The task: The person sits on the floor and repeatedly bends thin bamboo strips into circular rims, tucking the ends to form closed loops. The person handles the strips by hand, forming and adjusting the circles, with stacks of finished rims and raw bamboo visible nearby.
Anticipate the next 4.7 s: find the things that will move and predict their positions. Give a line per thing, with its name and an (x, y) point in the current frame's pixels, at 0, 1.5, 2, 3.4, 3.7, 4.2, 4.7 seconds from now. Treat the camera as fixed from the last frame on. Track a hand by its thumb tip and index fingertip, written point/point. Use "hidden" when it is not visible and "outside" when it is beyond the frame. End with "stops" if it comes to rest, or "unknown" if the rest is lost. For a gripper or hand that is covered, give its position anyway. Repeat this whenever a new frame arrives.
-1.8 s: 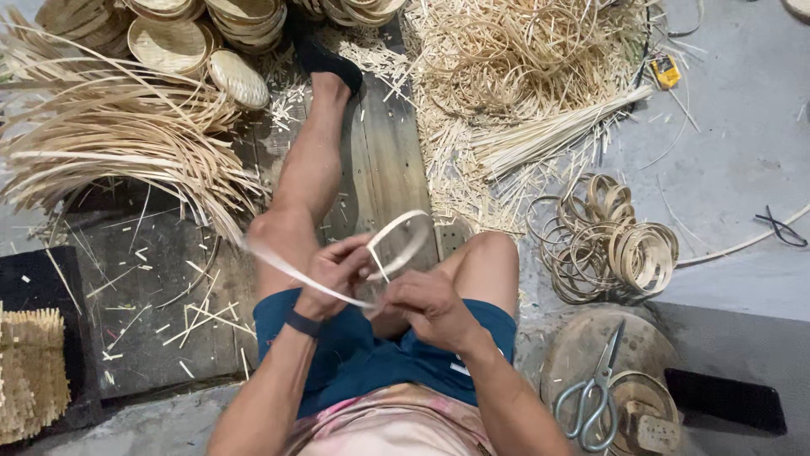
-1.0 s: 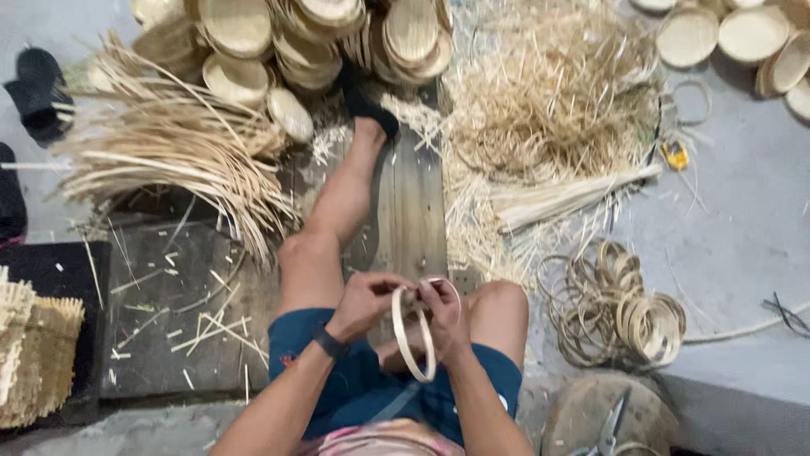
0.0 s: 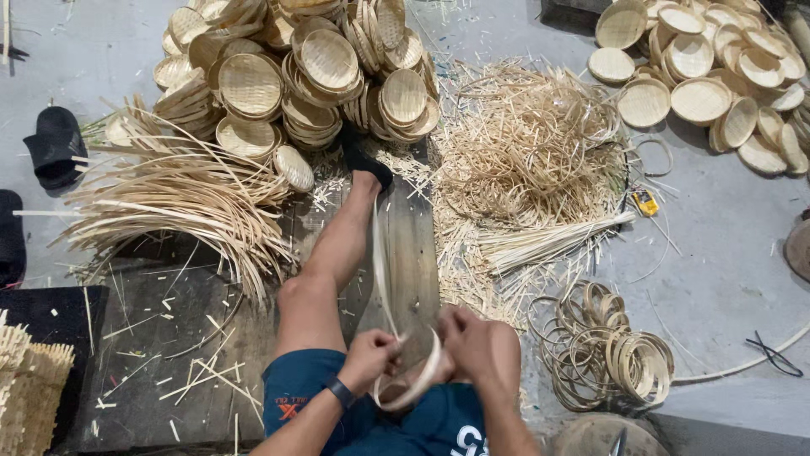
flat bamboo rim strip: (408, 367) (407, 387) (422, 385) (463, 367) (396, 312) (431, 343) (425, 333)
thin bamboo binding strip: (381, 272) (375, 288) (369, 303) (447, 444) outside (438, 392) (445, 371)
left hand: (401, 342)/(398, 348) (416, 345)/(420, 357) (432, 343)/(430, 353) (445, 365)/(448, 358) (415, 357)/(420, 345) (408, 303)/(408, 319) (403, 293)/(398, 313)
right hand: (442, 314)/(441, 308) (433, 352)/(431, 346) (441, 356)/(445, 352) (443, 414)/(454, 432) (527, 371)/(527, 381) (481, 311)/(460, 327) (470, 307)/(461, 331)

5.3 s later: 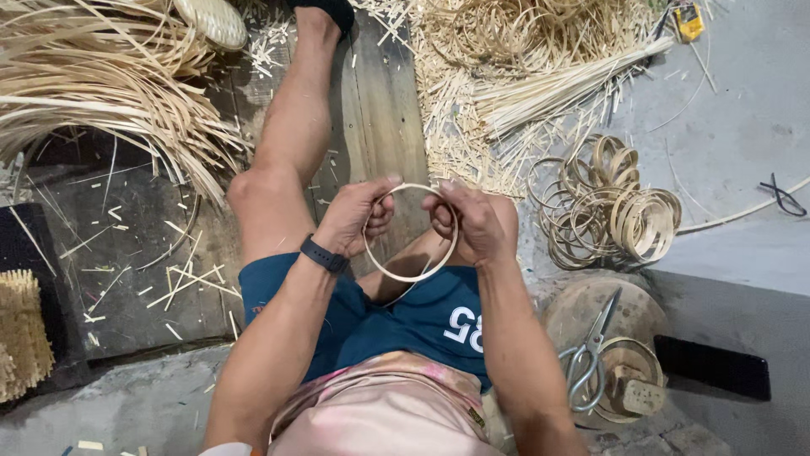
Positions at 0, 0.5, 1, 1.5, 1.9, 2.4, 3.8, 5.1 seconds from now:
flat bamboo rim strip: (410, 233) (416, 218) (410, 198) (417, 218) (422, 255) (420, 271) (396, 192) hidden
thin bamboo binding strip: (421, 272) (435, 257) (462, 219) (464, 219) (422, 236) (396, 249) (442, 237) (406, 275)
left hand: (392, 179)/(381, 205) (373, 177)/(386, 203) (361, 173)/(368, 197) (381, 172)/(376, 193) (392, 166)/(420, 210) (390, 164)/(404, 217) (343, 160)/(343, 199) (184, 174)/(169, 180)
right hand: (445, 185)/(432, 204) (457, 174)/(459, 203) (471, 183)/(439, 199) (465, 179)/(450, 207) (410, 214)/(408, 198) (406, 232)/(412, 222) (456, 206)/(433, 230) (441, 203)/(437, 204)

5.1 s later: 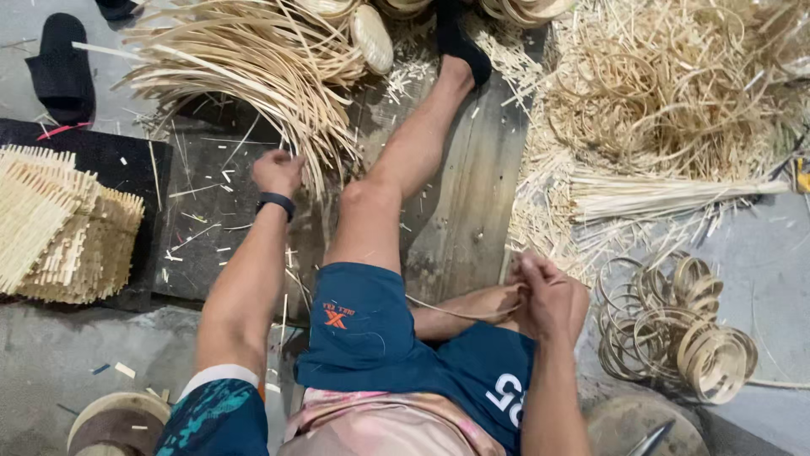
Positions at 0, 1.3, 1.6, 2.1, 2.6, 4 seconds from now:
thin bamboo binding strip: (468, 315) (496, 288) (478, 281) (537, 284) (533, 309) (397, 291)
flat bamboo rim strip: hidden (369, 217) (401, 257) (408, 261) (377, 222) (366, 253)
left hand: (302, 157)/(288, 158) (371, 217)/(373, 210) (401, 263)/(410, 256) (383, 238)/(391, 221) (331, 210)/(332, 190) (392, 246)/(378, 261)
right hand: (527, 260)/(521, 259) (485, 263)/(487, 274) (457, 262)/(464, 273) (610, 249)/(586, 244) (531, 290)/(523, 275) (408, 262)/(383, 254)

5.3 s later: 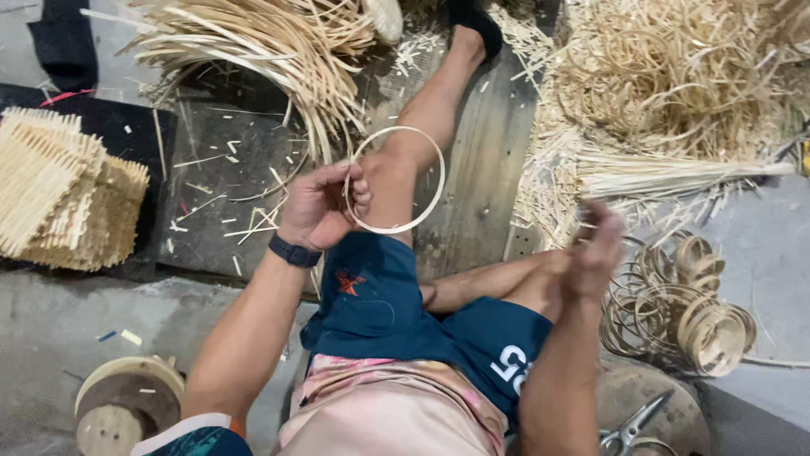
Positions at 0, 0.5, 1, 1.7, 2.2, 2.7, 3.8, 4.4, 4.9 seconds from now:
thin bamboo binding strip: (585, 234) (448, 220) (450, 233) (453, 154) (477, 206) (437, 302) (518, 251) (391, 256) (408, 317)
flat bamboo rim strip: (395, 180) (449, 186) (462, 225) (459, 212) (487, 254) (452, 194) (509, 242) (475, 211) (443, 222)
left hand: (343, 164)/(354, 173) (421, 216)/(432, 215) (436, 240)/(442, 253) (438, 227)/(443, 241) (455, 261)/(462, 272) (441, 229)/(442, 240) (468, 263)/(476, 272) (456, 248)/(474, 232) (443, 201)/(446, 197)
right hand: (616, 217)/(584, 205) (456, 227)/(455, 225) (453, 214)/(451, 216) (466, 251)/(460, 253) (441, 203)/(432, 210) (447, 293)/(450, 278) (502, 240)/(497, 238) (466, 274)/(468, 265) (512, 257)/(538, 229)

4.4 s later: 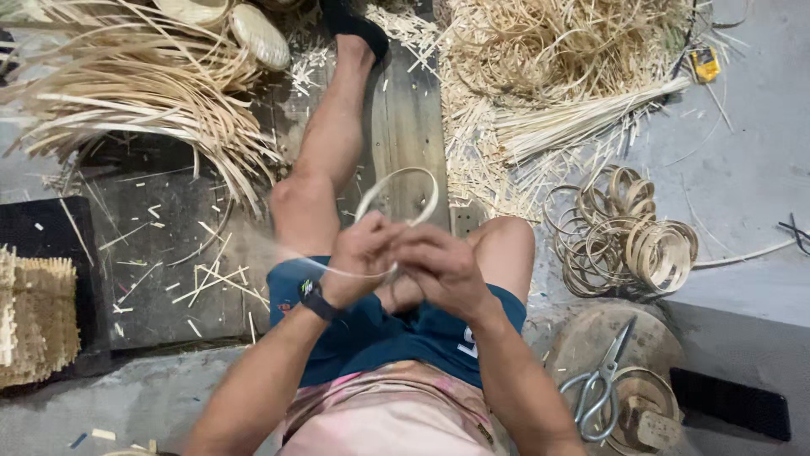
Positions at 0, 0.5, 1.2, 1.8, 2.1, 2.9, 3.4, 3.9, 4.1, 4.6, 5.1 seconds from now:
thin bamboo binding strip: (329, 269) (369, 323) (448, 220) (401, 242) (360, 180) (388, 282) (383, 350) (448, 293) (426, 327) (411, 220) (378, 256)
flat bamboo rim strip: (397, 205) (378, 223) (400, 275) (395, 253) (410, 266) (383, 217) (365, 238) (347, 213) (375, 207) (395, 239) (400, 287)
left hand: (394, 244)/(405, 225) (372, 204)/(374, 200) (394, 234)/(396, 235) (405, 243)/(409, 240) (407, 238)/(410, 242) (366, 223)/(361, 215) (337, 252)/(343, 238) (361, 264)/(372, 245) (388, 263)/(396, 245) (370, 210)/(382, 213) (382, 184)/(397, 235)
right hand: (403, 266)/(400, 257) (446, 238)/(461, 206) (436, 210)/(432, 197) (415, 243)/(412, 239) (427, 239)/(428, 232) (404, 235)/(390, 247) (354, 277)/(367, 292) (424, 254)/(424, 279) (407, 280)/(405, 290) (431, 224)/(432, 210) (396, 243)/(386, 228)

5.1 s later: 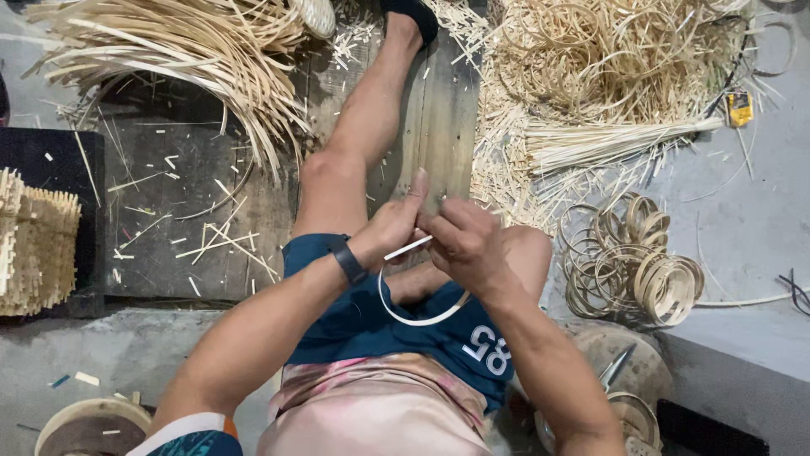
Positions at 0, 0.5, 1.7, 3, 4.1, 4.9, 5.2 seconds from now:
thin bamboo binding strip: (409, 247) (456, 276) (411, 274) (419, 225) (498, 208) (374, 255) (381, 253)
flat bamboo rim strip: (424, 281) (417, 230) (422, 225) hidden hidden hidden hidden
flat bamboo rim strip: hidden hidden hidden (297, 96) (335, 241) (349, 243) (347, 242)
left hand: (418, 175)/(424, 229) (397, 175)/(392, 201) (396, 176)/(385, 201) (350, 182)/(345, 175) (253, 170)/(264, 156) (358, 229)/(345, 237) (358, 228)/(351, 235)
right hand: (427, 236)/(422, 220) (465, 196)/(456, 205) (473, 194)/(461, 221) (409, 227)/(416, 192) (466, 196)/(481, 183) (389, 239)/(364, 228) (395, 240)/(373, 229)

